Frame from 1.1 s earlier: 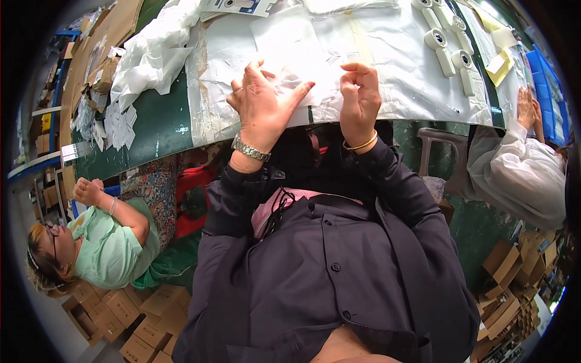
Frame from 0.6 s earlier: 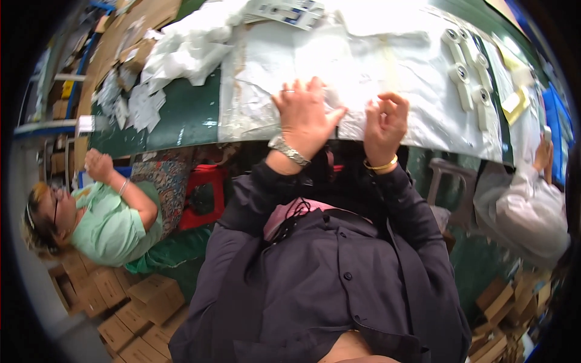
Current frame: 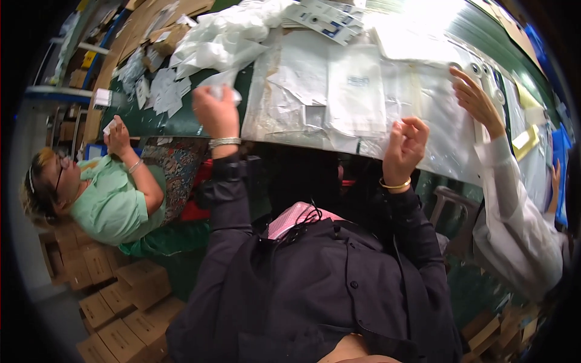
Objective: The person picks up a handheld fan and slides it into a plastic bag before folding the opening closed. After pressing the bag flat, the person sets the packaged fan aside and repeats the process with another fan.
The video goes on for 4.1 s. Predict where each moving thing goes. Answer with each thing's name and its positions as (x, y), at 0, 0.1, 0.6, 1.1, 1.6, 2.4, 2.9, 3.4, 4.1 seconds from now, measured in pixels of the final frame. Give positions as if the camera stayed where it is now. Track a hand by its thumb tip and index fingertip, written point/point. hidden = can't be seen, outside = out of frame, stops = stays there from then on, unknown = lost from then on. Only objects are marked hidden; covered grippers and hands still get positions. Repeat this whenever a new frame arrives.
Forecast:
crumpled white plastic bag: (222, 87) (207, 88) (212, 95) stops
white handheld fan: hidden hidden hidden (454, 87) (454, 87) (447, 82) (412, 113) stops
white handheld fan: (477, 119) (477, 119) (477, 119) (477, 119) (477, 119) (464, 93) (435, 112) stops
white handheld fan: (475, 73) (475, 73) (475, 73) (475, 73) (475, 73) (475, 73) (475, 73) (470, 75) (461, 109)
white handheld fan: (488, 78) (488, 78) (488, 78) (488, 78) (488, 78) (488, 78) (488, 78) (484, 75) (476, 101)
left hand: (227, 82)/(210, 88) (215, 85)/(196, 92) (279, 91)/(267, 84) (334, 121)/(334, 116) (319, 111)/(318, 108) (323, 115)/(322, 112) stops
right hand: (394, 123)/(402, 118) (393, 122)/(401, 117) (463, 223)/(454, 214) (473, 206)/(457, 191) (449, 167)/(455, 161) (440, 98)/(455, 99) (441, 104)/(451, 102) (465, 84)/(476, 82) (454, 119)/(463, 111)

